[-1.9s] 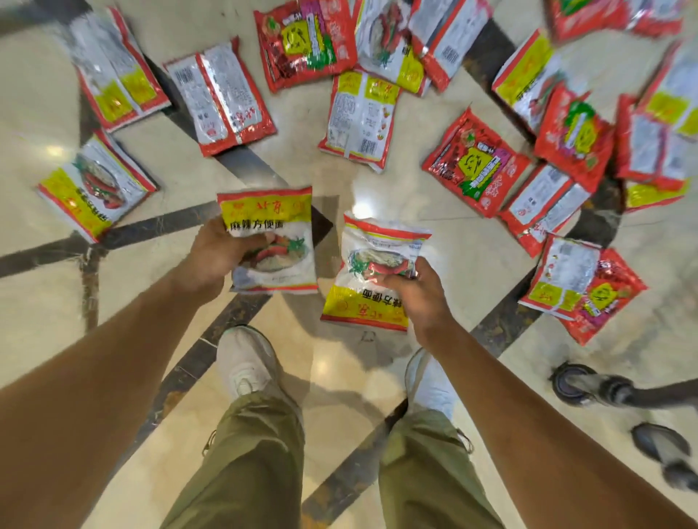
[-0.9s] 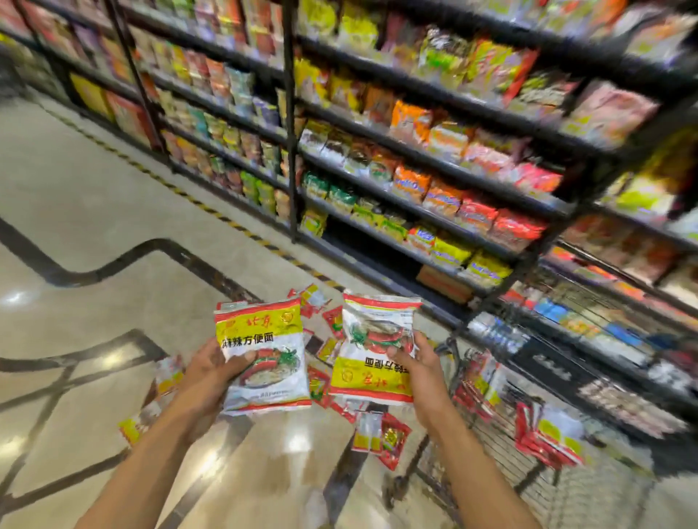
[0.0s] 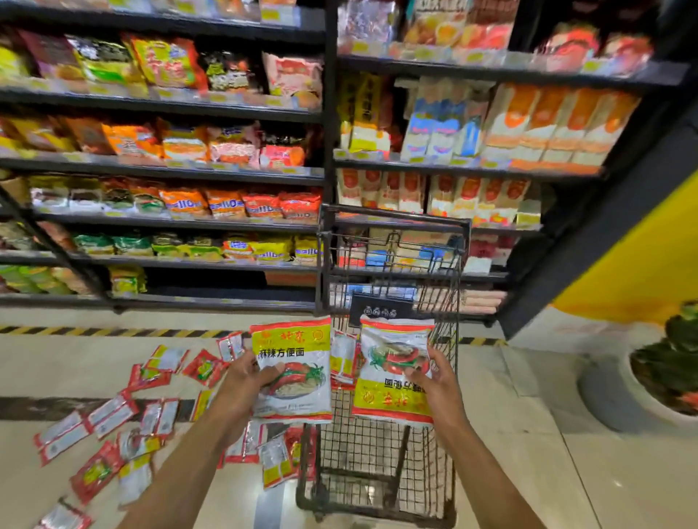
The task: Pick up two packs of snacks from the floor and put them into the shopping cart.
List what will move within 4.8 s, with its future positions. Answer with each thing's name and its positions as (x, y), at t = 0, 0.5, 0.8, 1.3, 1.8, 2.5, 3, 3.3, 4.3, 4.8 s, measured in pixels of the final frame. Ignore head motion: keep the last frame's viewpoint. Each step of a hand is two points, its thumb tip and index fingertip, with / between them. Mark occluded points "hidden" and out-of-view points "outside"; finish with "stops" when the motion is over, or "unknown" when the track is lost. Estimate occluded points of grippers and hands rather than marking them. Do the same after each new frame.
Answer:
white and yellow noodle pack: (291, 369) (347, 309) (348, 324) (337, 350) (339, 347) (341, 343) (331, 338) (331, 338) hidden hidden
white and yellow noodle pack: (394, 370) (420, 325) (413, 342) (404, 353) (401, 359) (404, 355) (397, 342) (397, 342) hidden hidden
left hand: (290, 354)/(276, 352) (344, 308)/(342, 311) (346, 319)/(340, 321) (335, 341)/(327, 340) (344, 352)/(346, 331) (355, 352)/(340, 328) (342, 320)/(327, 293) (243, 344)/(215, 317) outside outside
right hand: (401, 372)/(410, 350) (426, 329)/(432, 314) (423, 344)/(427, 330) (413, 354)/(413, 335) (399, 363)/(415, 341) (395, 358)/(413, 345) (374, 315)/(388, 288) (302, 324)/(316, 291) outside outside

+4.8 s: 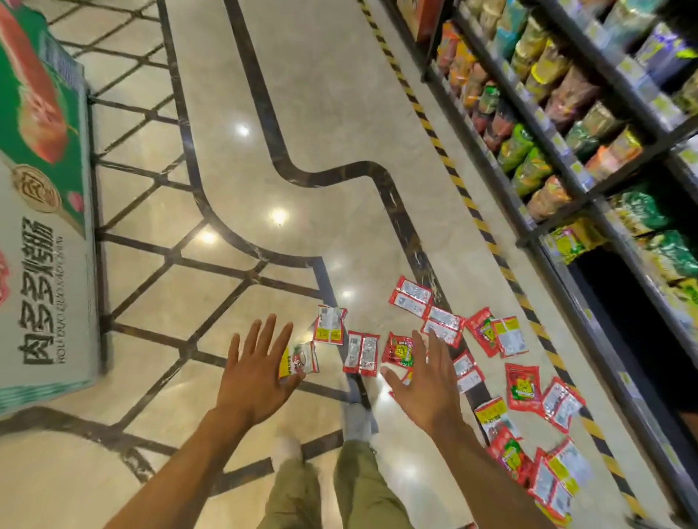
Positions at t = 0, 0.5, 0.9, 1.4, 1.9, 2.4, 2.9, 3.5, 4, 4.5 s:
white and yellow noodle pack: (299, 359) (299, 359) (299, 359) (298, 360) (299, 351) (301, 331) (254, 325) outside hidden hidden
red pack with white back label: (361, 353) (361, 353) (361, 353) (356, 350) (354, 355) (380, 340) (407, 356) hidden hidden hidden
left hand: (305, 369)/(287, 323) (314, 341)/(309, 316) (309, 364)/(308, 337) (301, 364)/(296, 351) (303, 351)/(302, 343) (303, 327)/(300, 316) (256, 299)/(258, 278) outside unknown
right hand: (381, 366)/(415, 335) (354, 342)/(377, 324) (350, 348)/(369, 339) (350, 342)/(363, 343) (354, 348)/(360, 343) (381, 331)/(387, 321) (418, 337)/(426, 309) unknown

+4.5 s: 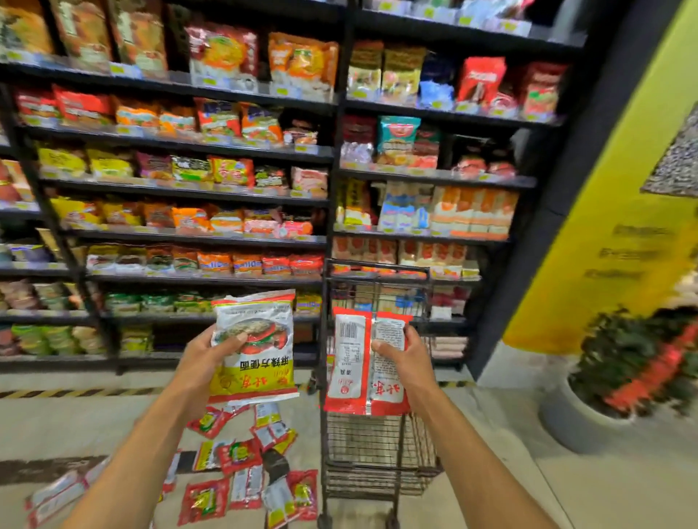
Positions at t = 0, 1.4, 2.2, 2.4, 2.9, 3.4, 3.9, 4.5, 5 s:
white and yellow noodle pack: (253, 348) (357, 300) (349, 347) (343, 361) (344, 358) (339, 361) (343, 365) (343, 365) hidden
red pack with white back label: (369, 362) (417, 324) (395, 361) (394, 368) (392, 367) (392, 368) (388, 370) (388, 370) hidden
left hand: (247, 337)/(247, 326) (351, 300)/(349, 299) (347, 348)/(343, 346) (337, 358)/(330, 357) (350, 362)/(346, 349) (348, 363)/(340, 352) (344, 329)/(337, 314) (161, 364)/(137, 349) outside
right hand: (373, 341)/(385, 329) (421, 315)/(425, 311) (396, 353)/(400, 350) (396, 359)/(400, 357) (384, 360)/(391, 358) (385, 367)/(394, 361) (373, 328)/(378, 317) (236, 327)/(246, 304) (48, 400)/(69, 366)

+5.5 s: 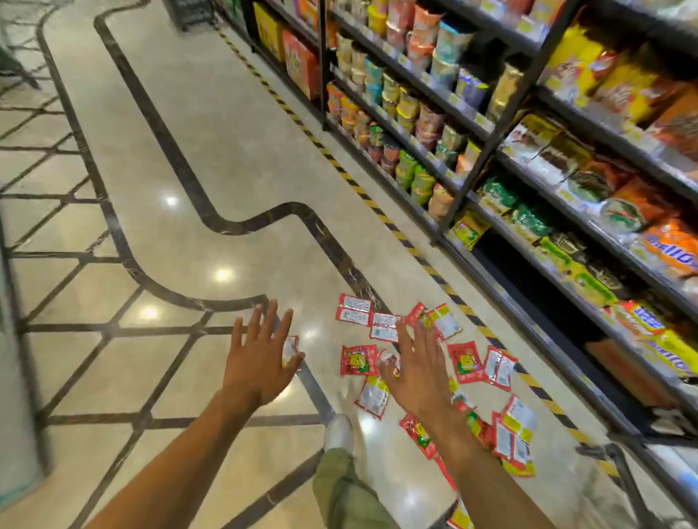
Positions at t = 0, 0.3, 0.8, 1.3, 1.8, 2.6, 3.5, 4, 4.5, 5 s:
white and yellow noodle pack: (290, 349) (290, 349) (290, 349) (285, 352) (285, 354) (289, 252) (395, 312) hidden hidden outside
red snack pack with yellow cartoon: (359, 360) (359, 360) (359, 360) (358, 358) (353, 360) (362, 275) (677, 477) hidden hidden hidden
left hand: (306, 346)/(288, 305) (300, 310)/(290, 285) (300, 341)/(294, 326) (293, 352)/(274, 344) (293, 354)/(287, 350) (297, 246)/(290, 240) (382, 322)/(406, 250) unknown
right hand: (380, 357)/(401, 326) (348, 320)/(365, 299) (337, 343)/(347, 328) (350, 364)/(349, 343) (347, 359)/(349, 352) (366, 265)/(371, 256) outside unknown

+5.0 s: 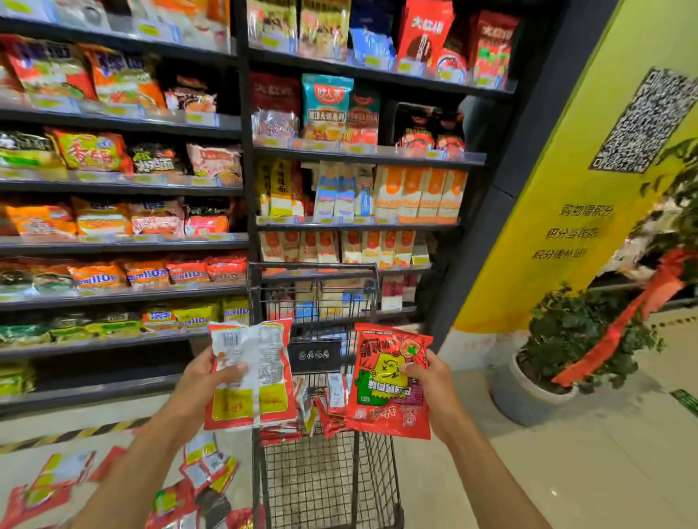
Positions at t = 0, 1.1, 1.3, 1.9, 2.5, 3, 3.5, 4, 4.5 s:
white and yellow noodle pack: (251, 373) (279, 387) (276, 396) (278, 386) (274, 393) stops
red snack pack with yellow cartoon: (389, 380) (348, 394) (349, 401) (346, 389) stops
left hand: (247, 369)/(244, 350) (279, 380)/(275, 372) (279, 380)/(279, 381) (293, 387)/(281, 366) (195, 403)/(173, 384) outside outside outside outside
right hand: (398, 369)/(400, 357) (348, 366)/(351, 356) (347, 372)/(352, 363) (334, 370)/(347, 358) (256, 382)/(270, 349) outside/(39, 476) outside outside/(10, 486) outside/(63, 510)

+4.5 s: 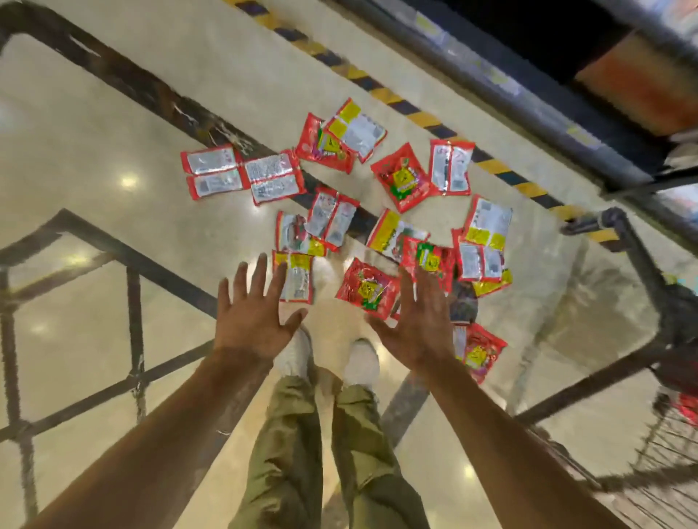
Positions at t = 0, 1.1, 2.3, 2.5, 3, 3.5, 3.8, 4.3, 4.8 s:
white and yellow noodle pack: (292, 277) (291, 283) hidden hidden hidden hidden hidden outside outside
red snack pack with yellow cartoon: (368, 288) (362, 293) hidden hidden hidden hidden hidden outside outside
left hand: (305, 305)/(282, 258) (295, 284)/(289, 277) unknown
right hand: (368, 311)/(405, 265) (359, 293)/(367, 283) unknown

